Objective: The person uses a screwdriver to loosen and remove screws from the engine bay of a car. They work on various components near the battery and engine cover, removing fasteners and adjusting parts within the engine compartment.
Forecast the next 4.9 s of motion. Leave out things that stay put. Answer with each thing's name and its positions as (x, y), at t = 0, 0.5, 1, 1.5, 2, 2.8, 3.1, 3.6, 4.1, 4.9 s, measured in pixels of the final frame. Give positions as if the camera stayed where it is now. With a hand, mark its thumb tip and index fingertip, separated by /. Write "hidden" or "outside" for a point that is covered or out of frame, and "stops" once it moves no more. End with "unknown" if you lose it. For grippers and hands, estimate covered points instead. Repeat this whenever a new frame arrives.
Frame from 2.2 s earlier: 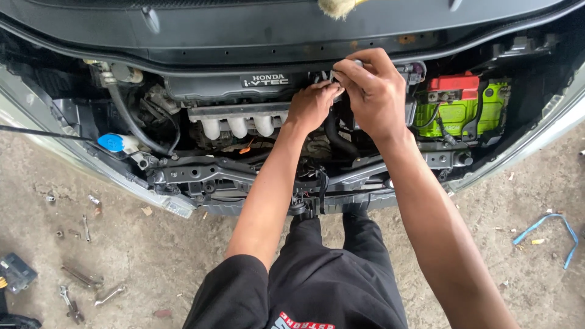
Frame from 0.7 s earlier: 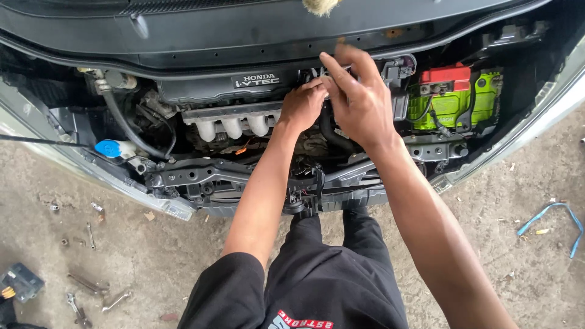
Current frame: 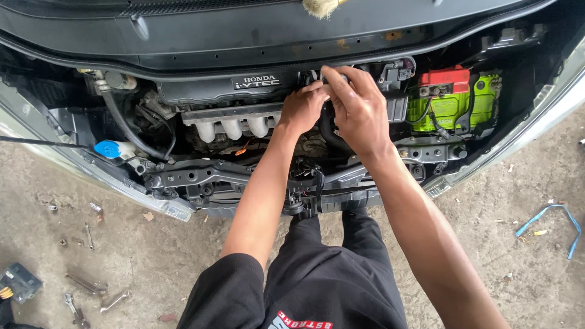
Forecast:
green-handled screwdriver: (329, 80) (333, 79) (335, 116) (417, 126) (434, 91) (441, 83) (455, 86) (446, 84) (449, 90) (472, 101)
left hand: (328, 97)/(326, 95) (328, 95)/(327, 95) (328, 103)/(333, 99) (388, 102)/(387, 86) (396, 82)/(393, 70) (381, 85)/(382, 75) (396, 84)/(387, 82) (390, 97)/(380, 82) (386, 94)/(378, 77) (394, 79)/(382, 63)
right hand: (328, 86)/(324, 70) (333, 81)/(332, 57) (330, 124)/(332, 107) (408, 145)/(411, 134) (426, 108)/(441, 92) (429, 93)/(416, 81) (443, 93)/(427, 89) (429, 97)/(428, 80) (434, 99)/(433, 83) (460, 118)/(470, 95)

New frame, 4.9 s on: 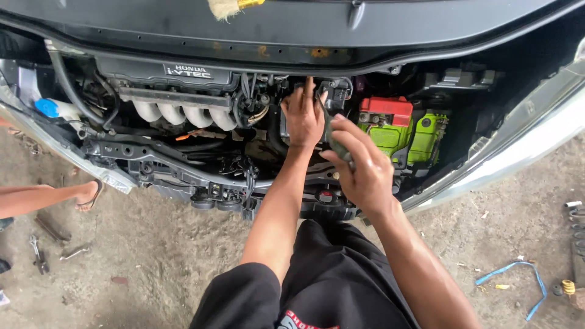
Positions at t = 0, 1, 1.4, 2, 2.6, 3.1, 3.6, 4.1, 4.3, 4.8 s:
green-handled screwdriver: (335, 135) (344, 90) (335, 94) (346, 89) (351, 111) (412, 104) (399, 86) (395, 85) (392, 84) (376, 80)
left hand: (325, 96)/(311, 76) (330, 89)/(328, 85) (329, 88)/(327, 85) (327, 90)/(328, 85) (330, 91)/(331, 85) (364, 84)/(365, 75) (364, 74)/(363, 73) (361, 75)/(363, 74) (360, 73)/(363, 74) (355, 72)/(358, 76)
right hand: (322, 150)/(331, 129) (343, 96)/(346, 71) (332, 106)/(336, 76) (343, 97)/(348, 69) (352, 122)/(362, 101) (422, 116)/(433, 103) (400, 98)/(411, 86) (392, 98)/(405, 85) (387, 94)/(403, 77) (375, 85)/(373, 65)

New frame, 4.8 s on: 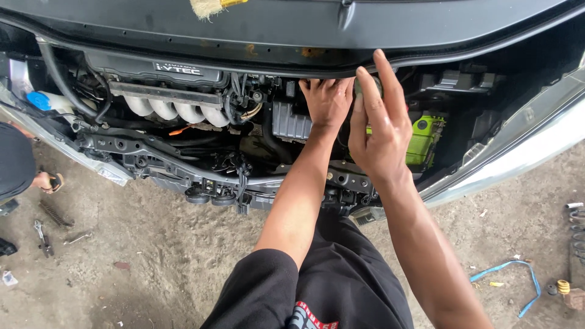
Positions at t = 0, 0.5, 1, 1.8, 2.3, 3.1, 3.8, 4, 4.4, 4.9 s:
green-handled screwdriver: (360, 89) (362, 88) (356, 93) (351, 90) (417, 111) (470, 98) (453, 78) (461, 91) (474, 90) (464, 82)
left hand: (349, 71)/(351, 76) (348, 72)/(350, 80) (345, 75)/(351, 73) (345, 74)/(347, 82) (371, 84)/(353, 83) (401, 79)/(396, 70) (385, 84)/(389, 74) (389, 88)/(390, 79) (390, 83)/(392, 71) (393, 81)/(390, 69)
right hand: (359, 94)/(357, 74) (361, 98)/(366, 78) (351, 102)/(363, 80) (341, 101)/(360, 80) (430, 123)/(452, 110) (481, 110)/(498, 95) (446, 86)/(460, 59) (444, 95)/(449, 78) (452, 92)/(462, 71) (455, 92)/(475, 63)

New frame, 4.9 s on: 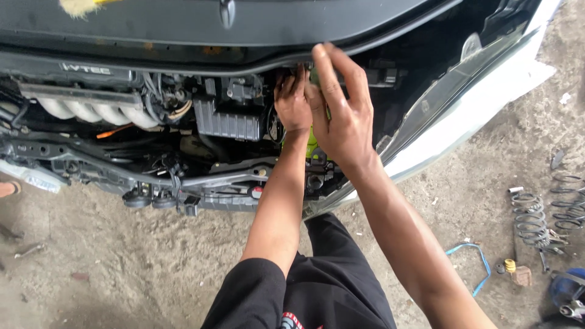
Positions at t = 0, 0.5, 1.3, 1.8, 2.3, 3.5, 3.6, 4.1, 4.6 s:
green-handled screwdriver: (315, 75) (309, 89) (441, 97) outside outside outside outside outside outside
left hand: (307, 76)/(302, 65) (307, 77)/(304, 67) (311, 76)/(312, 69) (509, 46)/(506, 16) outside outside outside outside (525, 1)/outside
right hand: (315, 85)/(316, 56) (316, 96)/(307, 71) (470, 93)/(499, 66) outside outside outside outside outside outside

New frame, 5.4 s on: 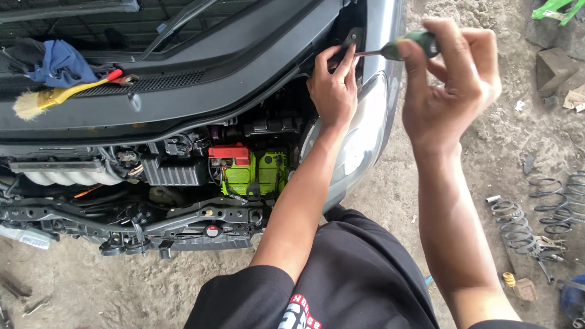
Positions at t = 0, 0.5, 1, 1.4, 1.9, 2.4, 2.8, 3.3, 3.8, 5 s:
green-handled screwdriver: (397, 49) (402, 41) (400, 27) (384, 19) (388, 25) (395, 18) (395, 21) (397, 25) stops
left hand: (355, 61)/(353, 45) (358, 49)/(355, 31) (360, 47)/(354, 28) stops
right hand: (402, 41)/(421, 21) (415, 44)/(422, 25) (425, 28)/outside (405, 19)/outside (395, 28)/outside (411, 16)/outside (411, 29)/outside (410, 28)/outside (412, 28)/outside (421, 35)/outside

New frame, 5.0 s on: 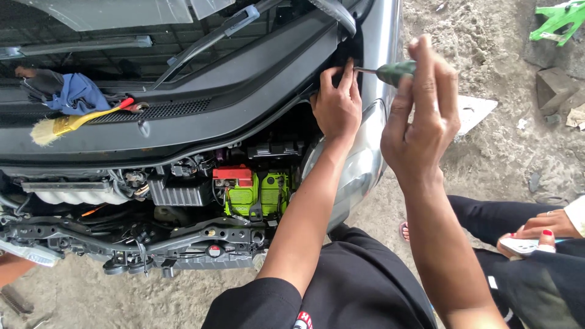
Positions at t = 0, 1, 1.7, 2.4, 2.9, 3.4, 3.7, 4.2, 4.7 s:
green-handled screwdriver: (388, 73) (382, 70) (383, 71) (390, 75) (401, 98) (326, 198) (267, 236) (215, 234) (194, 222)
left hand: (354, 76)/(351, 60) (354, 75)/(350, 59) (354, 75)/(350, 59) (355, 76)/(351, 61) (357, 77)/(353, 63) (299, 160)/(290, 152) (255, 211)/(246, 205) (222, 193)/(210, 185) (222, 186)/(214, 179)
right hand: (408, 82)/(421, 46) (398, 73)/(411, 43) (398, 73)/(412, 40) (411, 77)/(430, 43) (412, 97)/(419, 91) (322, 200)/(324, 188) (268, 243)/(271, 228) (217, 236)/(216, 226) (196, 227)/(197, 219)

